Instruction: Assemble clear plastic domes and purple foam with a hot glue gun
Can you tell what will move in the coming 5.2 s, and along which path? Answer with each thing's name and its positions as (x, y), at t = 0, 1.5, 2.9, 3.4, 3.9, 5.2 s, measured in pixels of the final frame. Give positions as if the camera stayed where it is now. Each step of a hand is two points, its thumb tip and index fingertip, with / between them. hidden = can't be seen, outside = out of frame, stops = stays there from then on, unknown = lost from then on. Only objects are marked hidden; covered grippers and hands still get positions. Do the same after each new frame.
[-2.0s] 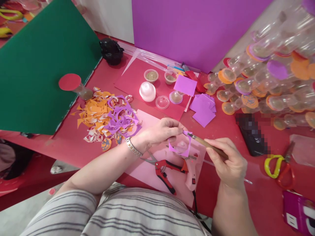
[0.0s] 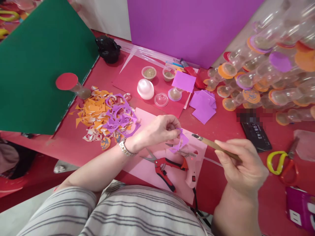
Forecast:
wooden-handled craft knife: (216, 146) (199, 143) (199, 141) (205, 146) (205, 146) (204, 168)
purple foam offcut with round hole: (179, 142) (181, 145) (185, 144) (187, 143) (178, 137) (161, 130)
left hand: (177, 135)/(178, 134) (180, 137)/(179, 134) (186, 137)/(182, 134) (190, 136)/(181, 133) (184, 126)/(174, 127) (160, 123)/(162, 126)
right hand: (213, 150)/(213, 144) (202, 146)/(198, 143) (205, 147)/(200, 146) (201, 145)/(199, 145) (203, 147)/(202, 144) (200, 166)/(210, 174)

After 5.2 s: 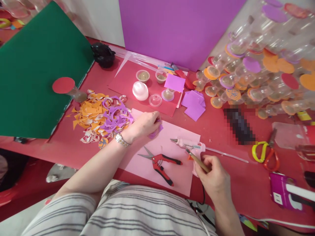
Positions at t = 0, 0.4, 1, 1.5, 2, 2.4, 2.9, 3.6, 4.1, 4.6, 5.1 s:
wooden-handled craft knife: (198, 161) (205, 160) (205, 165) (199, 164) (199, 161) (200, 161) (203, 157) (183, 148) (185, 140) (201, 137) (201, 135)
purple foam offcut with round hole: (157, 130) (158, 129) (177, 133) (177, 125) (170, 118) (163, 112) (128, 128) stops
left hand: (156, 122)/(158, 125) (157, 123)/(158, 126) (178, 134)/(177, 136) (173, 125)/(174, 126) (175, 124)/(176, 125) (163, 116)/(164, 117) (158, 132)/(162, 137) (107, 113)/(110, 115) (122, 110)/(128, 109) (135, 114)/(138, 117) (131, 110)/(133, 107)
right hand: (195, 160)/(204, 166) (201, 158)/(212, 165) (204, 163)/(211, 169) (200, 164)/(205, 168) (199, 162)/(203, 166) (198, 162)/(203, 166) (199, 160)/(204, 161) (183, 148)/(186, 149) (184, 141)/(187, 141) (199, 138)/(202, 139) (201, 138)/(203, 138)

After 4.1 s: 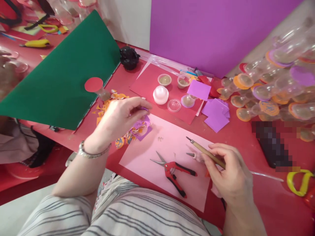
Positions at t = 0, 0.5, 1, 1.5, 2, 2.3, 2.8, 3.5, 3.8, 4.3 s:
wooden-handled craft knife: (206, 152) (226, 152) (224, 149) (214, 147) (213, 147) (213, 147) (209, 147) (218, 149) (219, 151) (228, 145)
left hand: (144, 112)/(149, 111) (154, 117)/(156, 120) (150, 113)/(151, 109) (183, 143)/(186, 144) (185, 145)/(187, 146) (185, 145)/(186, 145) (186, 146)/(187, 146) (184, 136)/(184, 140) (167, 123)/(169, 128) (152, 126)/(153, 129)
right hand: (204, 153)/(208, 154) (223, 153)/(226, 154) (224, 152)/(226, 152) (217, 150)/(219, 156) (215, 148)/(216, 154) (216, 150)/(216, 154) (213, 150)/(213, 155) (220, 153)/(220, 154) (221, 155)/(222, 155) (233, 152)/(233, 148)

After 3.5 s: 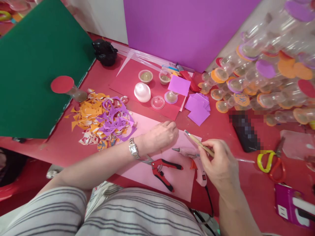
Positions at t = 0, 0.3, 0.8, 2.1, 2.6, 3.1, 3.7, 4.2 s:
wooden-handled craft knife: (199, 143) (200, 145) (209, 137) stops
left hand: (169, 133)/(170, 137) (150, 122)/(154, 127) (136, 126)/(137, 129) (151, 168)/(162, 157) (161, 167)/(170, 156) (167, 167)/(169, 159) (147, 133)/(150, 130) (145, 126)/(145, 129)
right hand: (201, 146)/(202, 147) (202, 148)/(203, 148) (214, 143)/(213, 140) (200, 170)/(203, 167) (207, 165)/(212, 163) (205, 165)/(210, 164) (204, 167)/(211, 164) (207, 167)/(214, 161)

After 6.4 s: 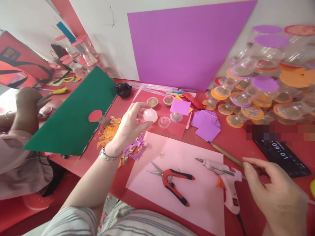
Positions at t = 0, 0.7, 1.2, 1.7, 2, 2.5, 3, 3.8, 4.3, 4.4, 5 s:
pink hot glue gun: (225, 176) (225, 176) (225, 176) (225, 176) (225, 176) (236, 175) (237, 174) (217, 151) (223, 154) (222, 154) (217, 160)
clear plastic dome: (145, 115) (160, 132) (161, 138) (162, 139) (162, 140) (164, 140) (165, 141) (169, 142) (171, 144) (171, 143) (167, 139)
left hand: (150, 121)/(150, 109) (165, 138)/(161, 127) (163, 144)/(162, 134) (169, 149)/(164, 137) (169, 147)/(163, 137) (169, 147)/(166, 137) (169, 149)/(167, 138) (161, 137)/(167, 134) (165, 138)/(171, 139) (164, 137)/(171, 138) (157, 133)/(167, 133)
right hand: (247, 163)/(244, 160) (257, 166)/(255, 165) (248, 192)/(255, 187) (233, 195)/(244, 191) (226, 188)/(236, 190) (234, 191)/(247, 195) (230, 189)/(252, 192) (203, 163)/(202, 154) (210, 165)/(206, 159) (208, 166)/(204, 160) (203, 171)/(202, 165)

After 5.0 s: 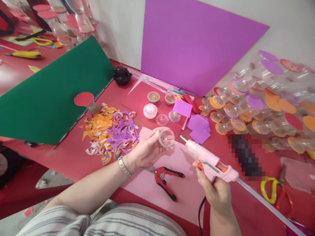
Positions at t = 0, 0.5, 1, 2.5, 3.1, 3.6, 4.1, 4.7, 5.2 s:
pink hot glue gun: (211, 162) (208, 164) (207, 164) (198, 174) (199, 172) (199, 171) (199, 171) (202, 166) (200, 166)
clear plastic dome: (166, 138) (167, 137) (167, 136) (158, 146) stops
left hand: (162, 130)/(168, 131) (169, 147)/(170, 131) (168, 143)/(167, 130) (165, 149)/(165, 151) (159, 148)/(167, 154) (164, 151)/(168, 151) (164, 150)/(166, 153) (137, 126)/(139, 131) (117, 127)/(117, 130)
right hand: (196, 170)/(194, 165) (193, 171)/(191, 167) (193, 171)/(190, 167) (193, 177)/(189, 176) (193, 178)/(191, 178) (192, 176)/(190, 177) (191, 177)/(192, 174) (193, 175)/(193, 175) (193, 172)/(199, 181)

